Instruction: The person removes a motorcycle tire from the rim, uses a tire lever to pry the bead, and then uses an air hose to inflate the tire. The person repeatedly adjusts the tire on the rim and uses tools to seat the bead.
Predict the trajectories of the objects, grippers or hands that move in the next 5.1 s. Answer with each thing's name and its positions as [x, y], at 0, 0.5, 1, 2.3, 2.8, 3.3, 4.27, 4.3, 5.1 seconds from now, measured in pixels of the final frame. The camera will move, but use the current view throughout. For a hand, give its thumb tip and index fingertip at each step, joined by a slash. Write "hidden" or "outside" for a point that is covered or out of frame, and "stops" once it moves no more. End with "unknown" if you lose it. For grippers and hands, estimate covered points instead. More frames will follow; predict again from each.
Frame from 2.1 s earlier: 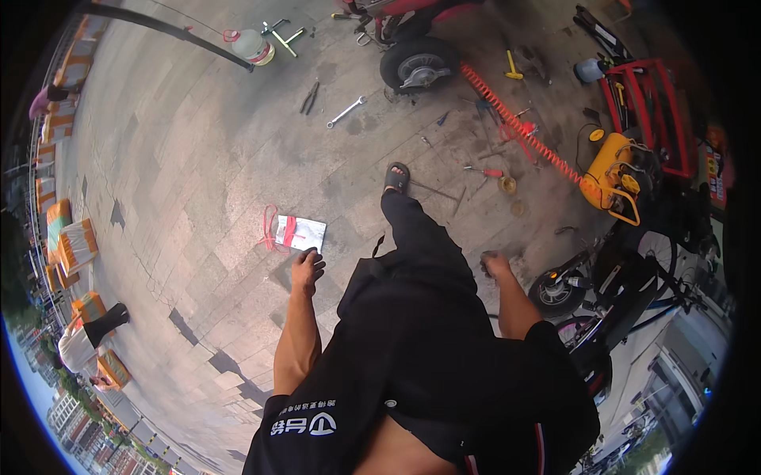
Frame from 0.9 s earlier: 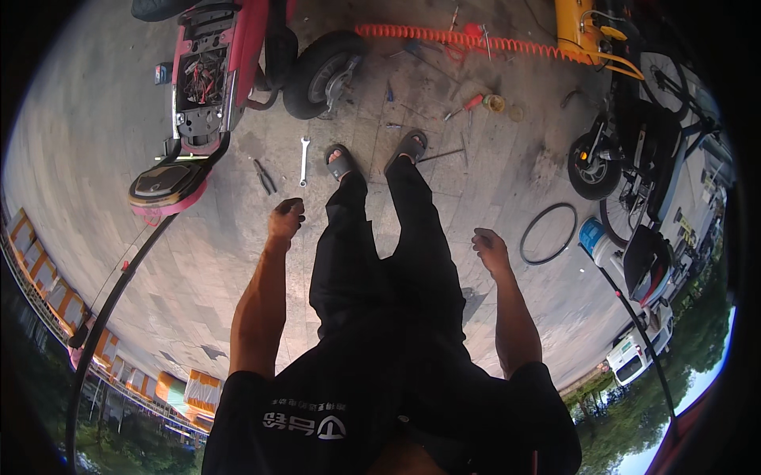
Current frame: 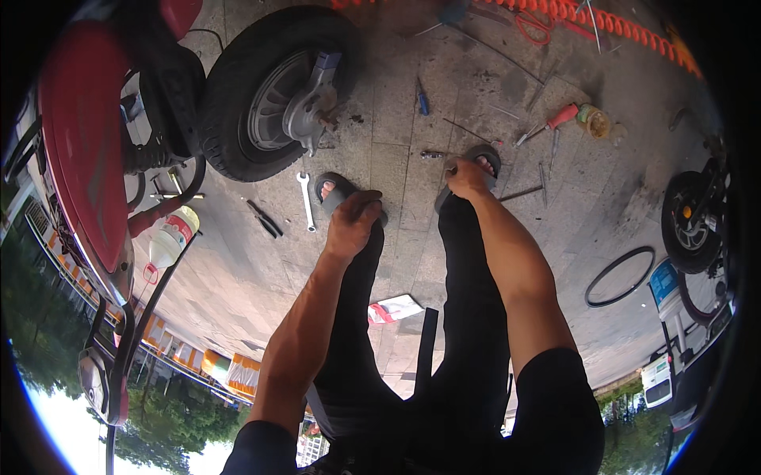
black scooter wheel with tire and hub motor: [281, 95] [281, 95] [281, 95] [283, 95] [283, 96] [286, 91] [328, 118] [330, 118] [323, 155]
orange coiled air hose with metal nozzle: [571, 12] [571, 12] [571, 12] [571, 12] [571, 12] [571, 12] [571, 12] [571, 12] [536, 79]
left hand: [377, 205]/[379, 197] [427, 114]/[423, 104] [341, 88]/[339, 53] [254, 67]/[219, 35] [249, 59]/[217, 42] [251, 59]/[210, 38] [307, 167]/[275, 121] [308, 171]/[278, 124] [299, 214]/[299, 178]
right hand: [445, 170]/[448, 166] [405, 29]/[409, 22] [405, 14]/[407, 4] [416, 22]/[423, 11] [420, 22]/[430, 9] [421, 22]/[425, 13] outside [343, 2]/outside [379, 127]/[366, 116]

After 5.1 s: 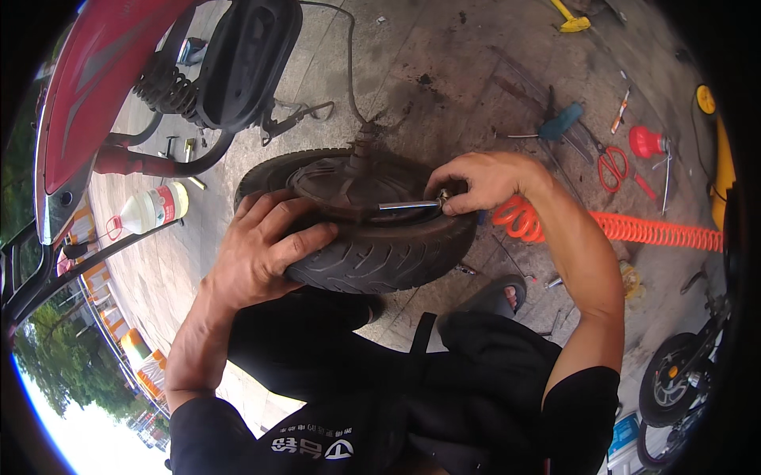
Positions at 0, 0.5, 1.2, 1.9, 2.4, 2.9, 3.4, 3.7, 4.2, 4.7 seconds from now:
black scooter wheel with tire and hub motor: [360, 216] [355, 219] [348, 220] [352, 226] [343, 222] [336, 226] [333, 228] [335, 229] [328, 220] [345, 223]
orange coiled air hose with metal nozzle: [606, 227] [600, 206] [587, 204] [580, 202] [588, 218] [542, 179] [542, 179] [542, 179] [542, 179] [581, 203]
left hand: [306, 271]/[336, 229] [310, 273]/[337, 231] [317, 268]/[335, 225] [324, 282]/[341, 250] [332, 275]/[351, 257] [338, 278]/[355, 266] stops
right hand: [444, 215]/[430, 197] [413, 196]/[448, 200] [428, 206]/[445, 197] [431, 223]/[444, 206] [445, 228]/[454, 203] [293, 185]/[284, 185] [296, 188]/[291, 185] [307, 169]/[303, 161] [396, 130]/[414, 120] [437, 232]/[454, 215]

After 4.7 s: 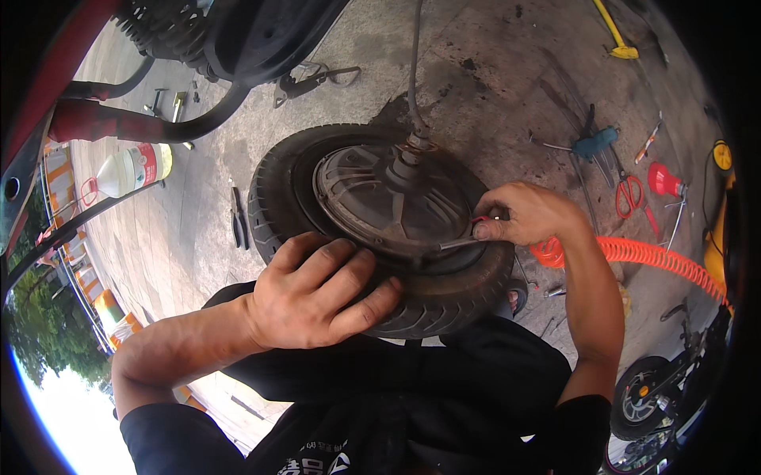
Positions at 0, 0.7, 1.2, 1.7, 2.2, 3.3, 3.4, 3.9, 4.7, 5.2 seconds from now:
black scooter wheel with tire and hub motor: [384, 223] [389, 230] [392, 232] [393, 233] [392, 233] [394, 230] [396, 224] [396, 230] [400, 232] [391, 224]
orange coiled air hose with metal nozzle: [630, 252] [628, 260] [631, 257] [627, 258] [625, 258] [634, 258] [639, 257] [637, 270] [640, 275] [655, 274]
left hand: [365, 293]/[394, 284] [359, 289]/[389, 272] [351, 294]/[393, 273] [360, 289]/[392, 271] [353, 291]/[395, 270] [357, 276]/[403, 253] [357, 274]/[408, 234] [344, 266]/[399, 231] [348, 262]/[395, 224] [359, 263]/[410, 223]
right hand: [473, 239]/[483, 218] [468, 245]/[486, 217] [476, 246]/[490, 216] [472, 239]/[489, 215] [470, 238]/[488, 214] [470, 219]/[487, 204] [473, 208]/[491, 205] [470, 203]/[493, 203] [463, 195]/[488, 202] [477, 197]/[498, 188]

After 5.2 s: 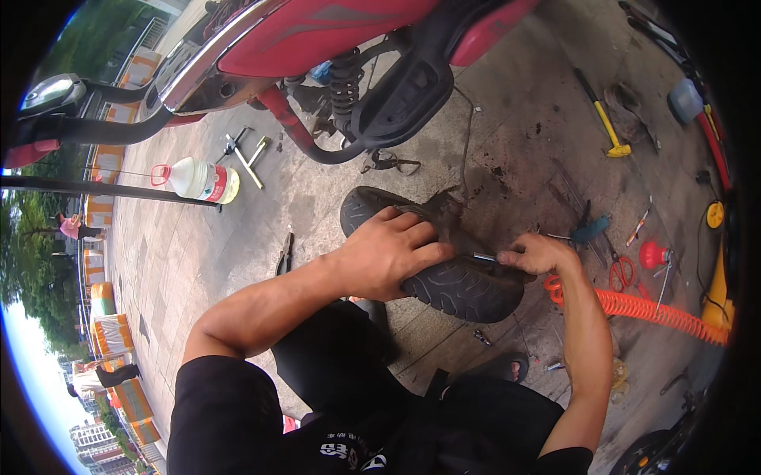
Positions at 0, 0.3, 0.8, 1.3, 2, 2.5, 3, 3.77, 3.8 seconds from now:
left hand: [405, 286]/[450, 252] [407, 286]/[454, 251] [406, 288]/[454, 251] [405, 286]/[453, 251] [402, 286]/[450, 250] [403, 281]/[441, 245] [398, 273]/[442, 237] [397, 286]/[442, 253] [397, 286]/[443, 253]
right hand: [493, 260]/[509, 263] [495, 261]/[507, 267] [495, 259]/[507, 266] [493, 258]/[505, 266] [491, 257]/[503, 266] [485, 257]/[499, 263] [489, 258]/[491, 249] [494, 264]/[487, 269] [497, 265]/[488, 270]

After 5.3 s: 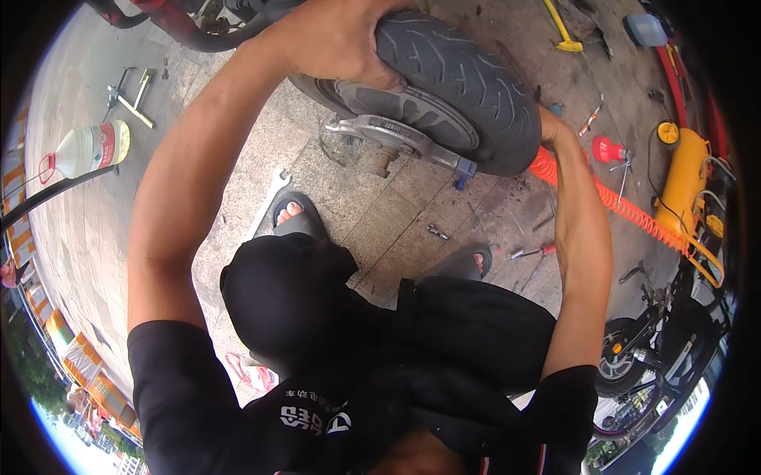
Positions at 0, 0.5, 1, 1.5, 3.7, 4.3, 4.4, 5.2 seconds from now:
black scooter wheel with tire and hub motor: [422, 95] [425, 96] [427, 96] [438, 100] [441, 72] [426, 66] [427, 68] [417, 82]
left hand: [387, 83]/[404, 26] [411, 68]/[419, 22] [418, 66]/[423, 22] [406, 86]/[441, 8] unknown
right hand: [499, 120]/[487, 102] [504, 106]/[493, 96] [631, 43]/[604, 19] [497, 95]/[527, 46] [517, 30]/[503, 23] [506, 74]/[512, 14] [499, 84]/[522, 19] [505, 99]/[551, 49]

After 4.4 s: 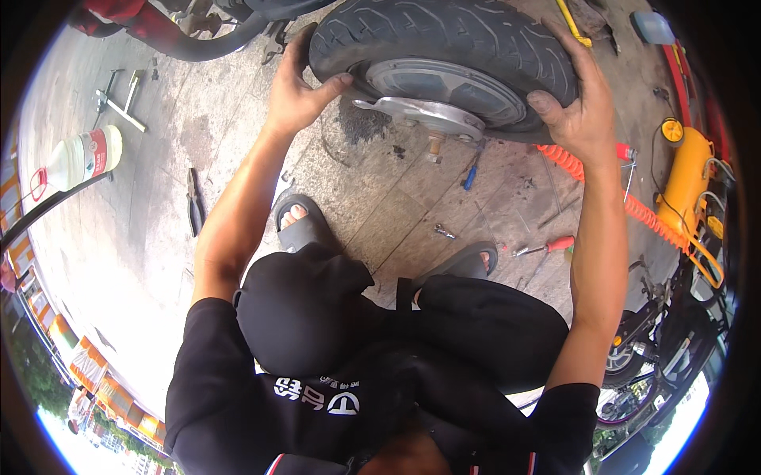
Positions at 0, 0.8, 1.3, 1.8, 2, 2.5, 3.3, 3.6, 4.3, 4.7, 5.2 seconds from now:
black scooter wheel with tire and hub motor: [442, 71] [432, 86] [376, 104] [378, 136] [421, 124] [473, 134] [456, 141] [461, 133] [441, 128] [435, 132] [430, 127]
orange coiled air hose with metal nozzle: [630, 205] [630, 205] [630, 205] [630, 205] [630, 205] [630, 205] [630, 205] [630, 205] [596, 141] [595, 141] [638, 123]
left hand: [353, 82]/[310, 27] [325, 77]/[280, 25] [295, 142]/[240, 64] [279, 155]/[274, 86] [302, 144]/[268, 66] [397, 162]/[439, 75] [374, 162]/[419, 76] [399, 185]/[446, 101] [426, 201]/[454, 149] [431, 201]/[458, 163] [431, 198]/[460, 158]
right hand: [523, 97]/[547, 25] [523, 107]/[575, 58] [431, 146]/[467, 69] [453, 168]/[478, 115] [510, 169]/[531, 110] [472, 242]/[478, 212] [533, 101]/[515, 96] [507, 163]/[500, 165] [504, 144]/[509, 141] [517, 150]/[503, 145] [530, 166]/[505, 133]

